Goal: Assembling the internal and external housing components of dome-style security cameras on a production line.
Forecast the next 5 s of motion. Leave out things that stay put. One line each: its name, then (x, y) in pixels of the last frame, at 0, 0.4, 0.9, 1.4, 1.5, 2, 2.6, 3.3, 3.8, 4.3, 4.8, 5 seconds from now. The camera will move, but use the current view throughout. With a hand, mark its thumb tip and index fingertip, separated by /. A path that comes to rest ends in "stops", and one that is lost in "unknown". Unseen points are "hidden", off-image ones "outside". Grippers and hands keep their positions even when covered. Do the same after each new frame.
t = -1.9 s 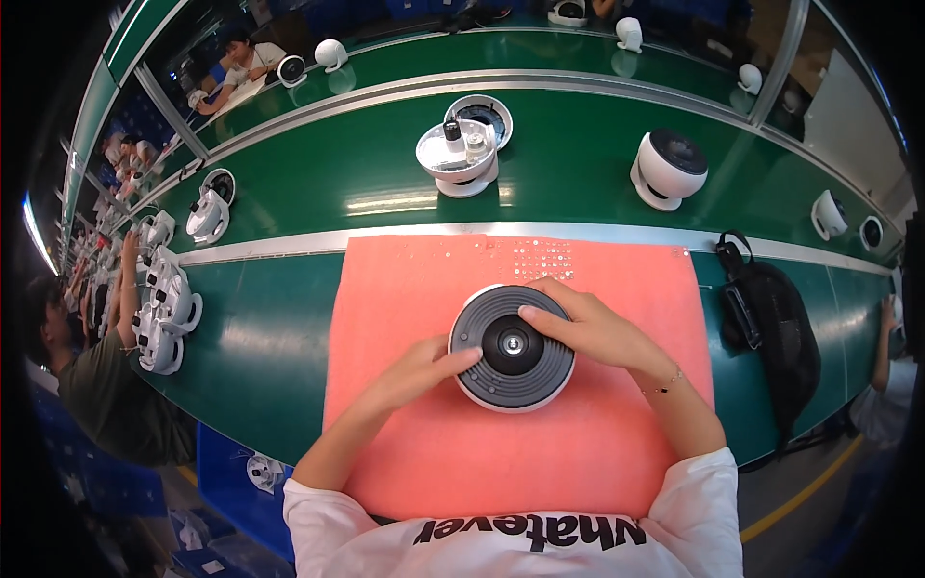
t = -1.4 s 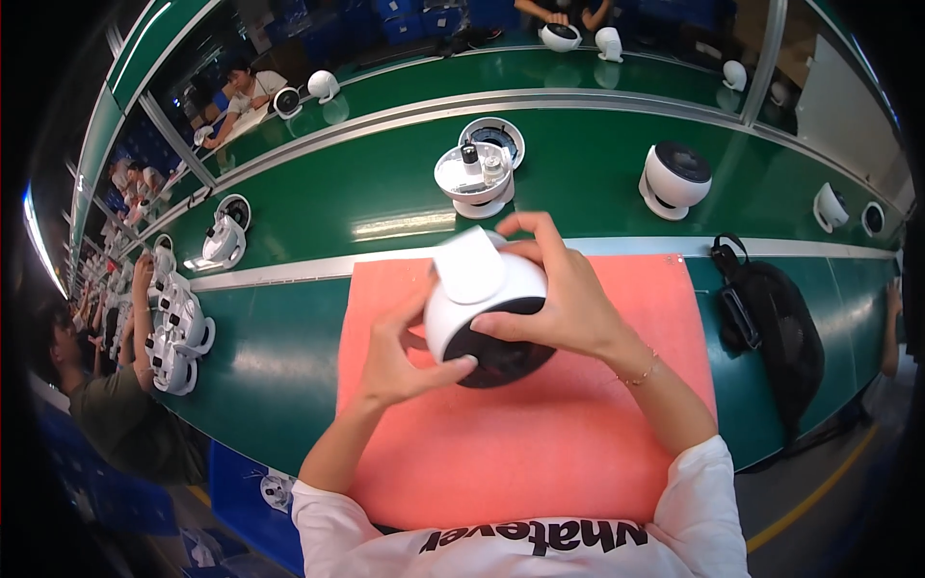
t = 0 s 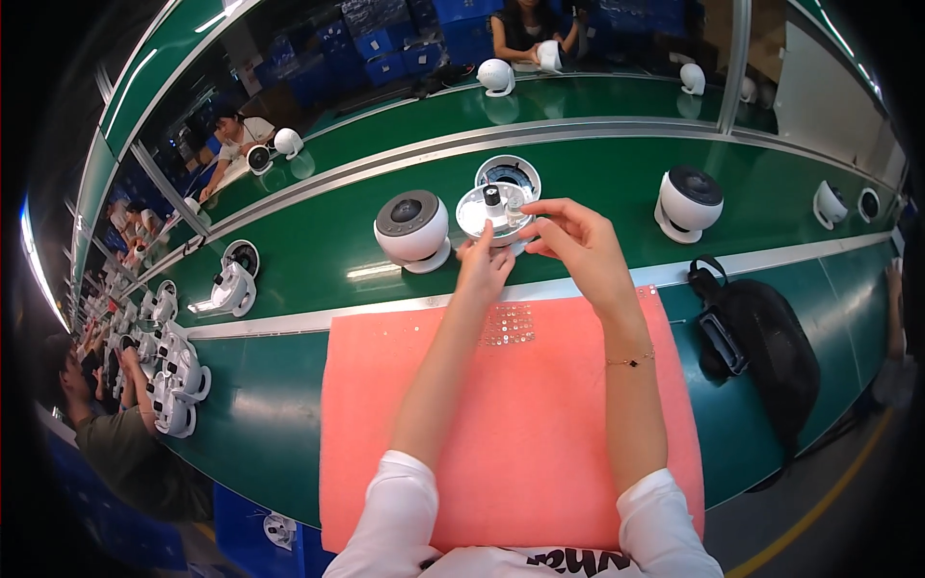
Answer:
white dome camera with black face: (494, 212) (500, 232) (486, 335) (478, 447) (478, 450) (443, 452) (432, 452) (413, 448) (393, 449) (368, 459) (368, 434) (350, 434)
left hand: (479, 224)/(479, 234) (455, 223)/(465, 231) (466, 283)/(485, 279) (443, 432)/(457, 377) (397, 502)/(400, 438) (389, 551)/(394, 497) (375, 552)/(376, 505) (357, 544)/(350, 507) (341, 547)/(329, 507) (314, 502)/(297, 462) (305, 450)/(286, 443) (290, 448)/(273, 445)
right hand: (537, 228)/(524, 214) (605, 278)/(594, 218) (595, 474)/(607, 451) (517, 553)/(548, 524) (502, 558)/(537, 532) outside/(473, 526) outside/(459, 527) (448, 569)/(427, 525) outside/(414, 514) (346, 519)/(365, 432) (336, 374)/(374, 397) (320, 379)/(358, 393)

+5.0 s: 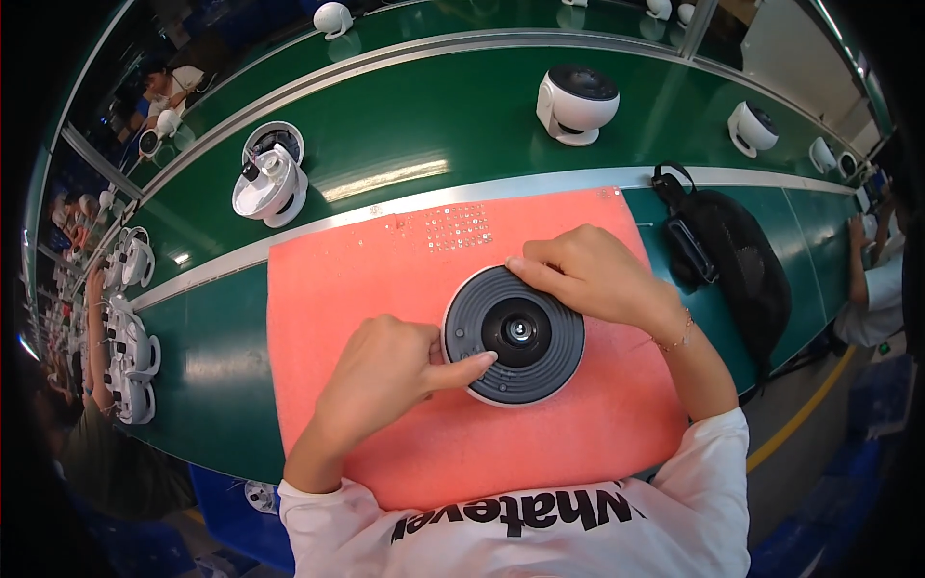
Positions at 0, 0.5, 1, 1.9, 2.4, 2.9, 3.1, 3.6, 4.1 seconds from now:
white dome camera with black face: (513, 335) (477, 343) (428, 347) (334, 346) (231, 264) (271, 183) (283, 176) (396, 141) (380, 136)
white dome camera with black face: (270, 184) (270, 184) (270, 184) (270, 184) (270, 184) (270, 184) (270, 184) (287, 169) (255, 207)
left hand: (478, 364)/(431, 376) (447, 368)/(397, 381) (409, 372)/(367, 374) (341, 403)/(312, 296) (217, 318)/(225, 223) (224, 205)/(261, 166) (238, 193)/(277, 158) (286, 183)/(296, 180) (219, 186)/(250, 191)
right hand: (523, 265)/(545, 279) (482, 346)/(491, 289) (441, 392)/(395, 340) (338, 375)/(358, 280) (238, 336)/(239, 194) (261, 249)/(282, 144) (276, 232)/(305, 135) (405, 136)/(428, 135) (366, 229)/(331, 182)

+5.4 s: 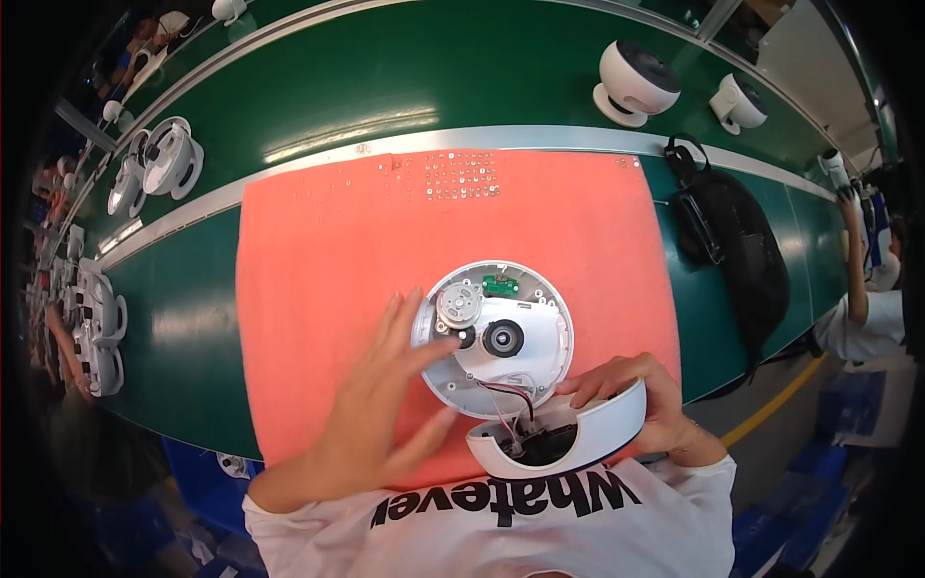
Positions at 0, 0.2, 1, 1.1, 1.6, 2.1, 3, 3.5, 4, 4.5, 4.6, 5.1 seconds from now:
white dome camera with black face: (493, 341) (480, 346) (421, 368) (395, 367) (374, 384) (338, 386) (254, 394) (210, 393) (217, 392) (131, 358) (109, 321) (122, 187)
left hand: (447, 405)/(453, 351) (462, 480)/(455, 425) (382, 456)/(358, 381) (374, 424)/(342, 343) (315, 472)/(306, 412) (361, 512)/(329, 465) (280, 419)/(250, 414) (252, 418)/(232, 414) (237, 408)/(255, 376) (186, 387)/(164, 289) (154, 342)/(146, 250) (110, 194)/(152, 146)
right hand: (594, 441)/(602, 388) (577, 451)/(583, 411) (549, 396)/(528, 336) (552, 365)/(521, 333) (474, 506)/(477, 415) (427, 505)/(427, 426) (315, 330)/(358, 336) (277, 435)/(247, 382) (256, 375)/(269, 326) (177, 361)/(178, 262) (136, 316)/(156, 209) (143, 233)/(160, 125)

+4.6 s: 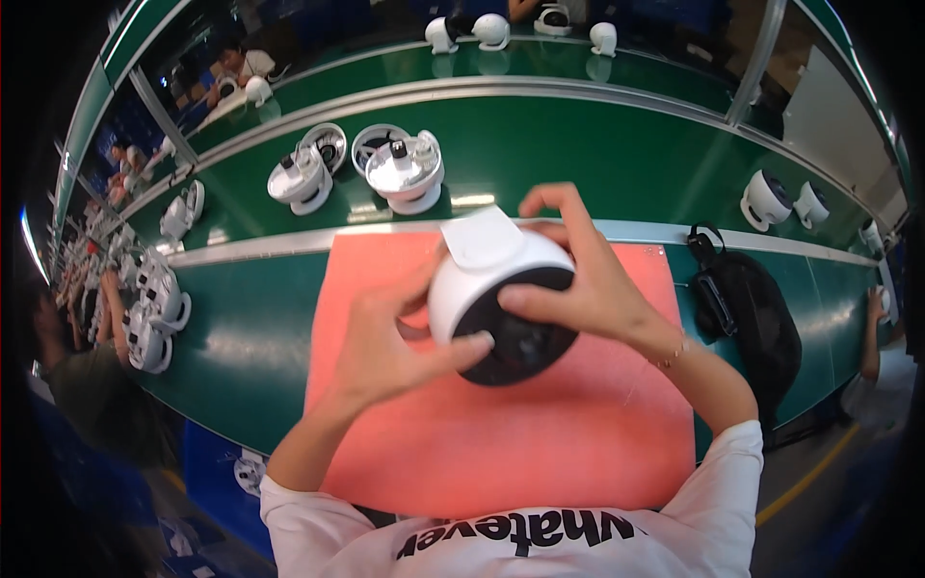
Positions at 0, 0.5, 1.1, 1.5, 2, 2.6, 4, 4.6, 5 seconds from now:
white dome camera with black face: (503, 301) (440, 165) (548, 164) (564, 164) stops
white dome camera with black face: (405, 171) (405, 171) (423, 173) (416, 183) (407, 269) (411, 384) (331, 378) (315, 376) (274, 359)
left hand: (481, 343)/(450, 246) (368, 165)/(411, 142) (422, 186)/(421, 192) (373, 172)/(394, 185) (400, 216)/(414, 219) (426, 333)/(440, 303) (328, 409)/(296, 393) (315, 402)/(309, 395) (293, 408)/(285, 325)
right hand: (501, 308)/(526, 211) (442, 226)/(497, 130) (573, 161)/(565, 168) (528, 214)/(548, 182) (572, 353)/(569, 351) (501, 436)/(497, 382) (366, 381)/(371, 350) (332, 366)/(341, 330) (285, 383)/(303, 314)

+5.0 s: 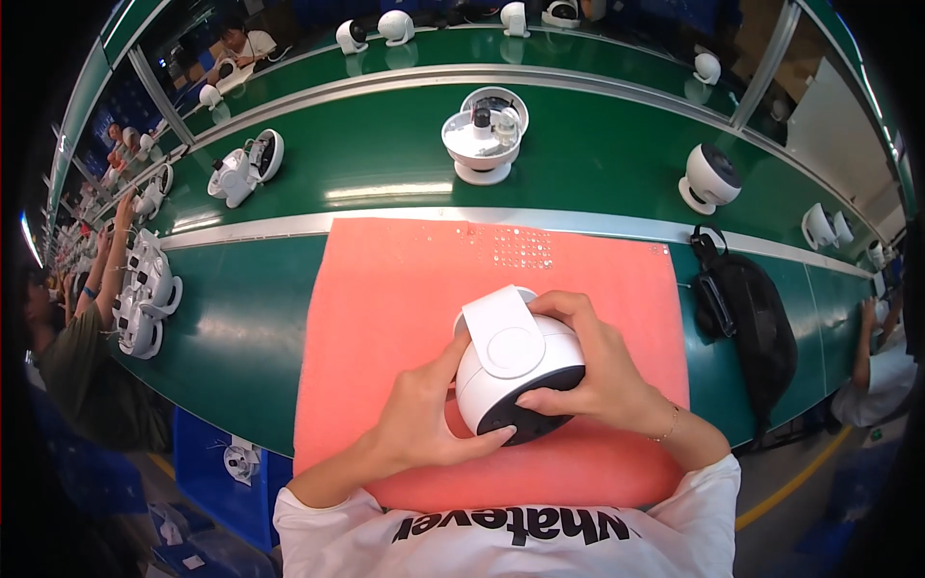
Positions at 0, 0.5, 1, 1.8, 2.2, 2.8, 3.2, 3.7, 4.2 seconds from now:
white dome camera with black face: (517, 368) (361, 230) (380, 184) (343, 157) (361, 155) (315, 166) stops
white dome camera with black face: (483, 140) (483, 140) (483, 140) (489, 137) (475, 122) (415, 333) (399, 364) (329, 342) (276, 342)
left hand: (504, 428)/(477, 319) (291, 262)/(339, 200) (338, 172)/(373, 164) (382, 185)/(330, 158) (356, 154)/(346, 167) (338, 308)/(355, 298) (328, 362)/(351, 340) (270, 378)/(279, 338) (251, 398)/(250, 336)
right hand: (518, 398)/(539, 306) (398, 321)/(440, 174) (397, 213)/(429, 160) (487, 157)/(511, 156) (499, 142)/(501, 135) (469, 327)/(452, 291) (462, 368)/(445, 315) (362, 350)/(346, 280) (293, 333)/(283, 318)

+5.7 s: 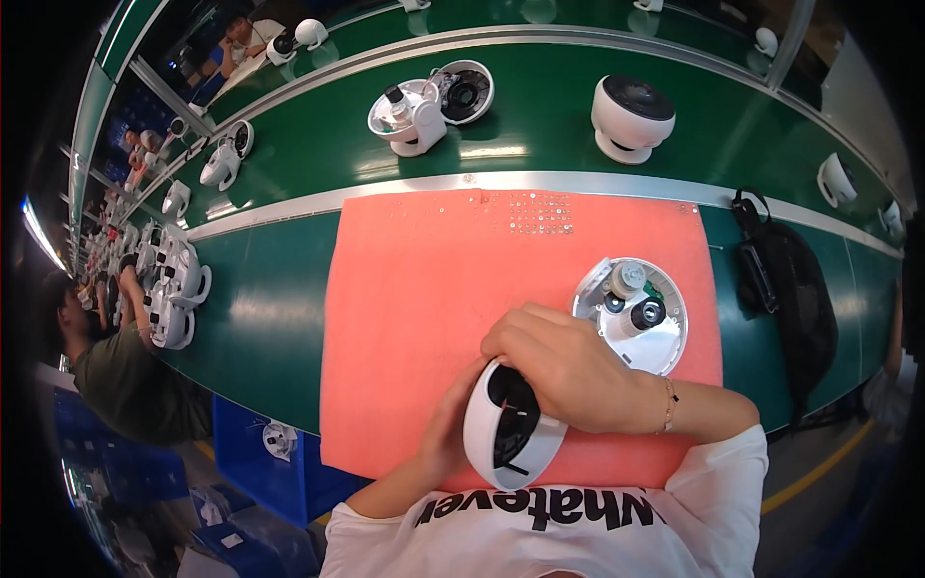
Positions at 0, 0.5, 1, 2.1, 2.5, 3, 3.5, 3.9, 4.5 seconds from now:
white dome camera with black face: (624, 325) (596, 320) (571, 339) (548, 358) (520, 349) (488, 346) (454, 362) (423, 357) (396, 345)
left hand: (453, 396)/(497, 357) (550, 455)/(561, 395) (524, 481)/(528, 424) (477, 487)/(468, 476) (454, 461)/(453, 423) (440, 379)/(417, 375) (433, 447)/(433, 390) (387, 418)/(383, 370) (370, 365)/(340, 369)
right hand: (516, 377)/(503, 352) (585, 418)/(543, 405) (587, 530)/(619, 458) (575, 487)/(599, 480) (562, 486)/(567, 442) (510, 284)/(554, 316) (478, 330)/(500, 322) (435, 334)/(473, 324) (399, 278)/(450, 310)

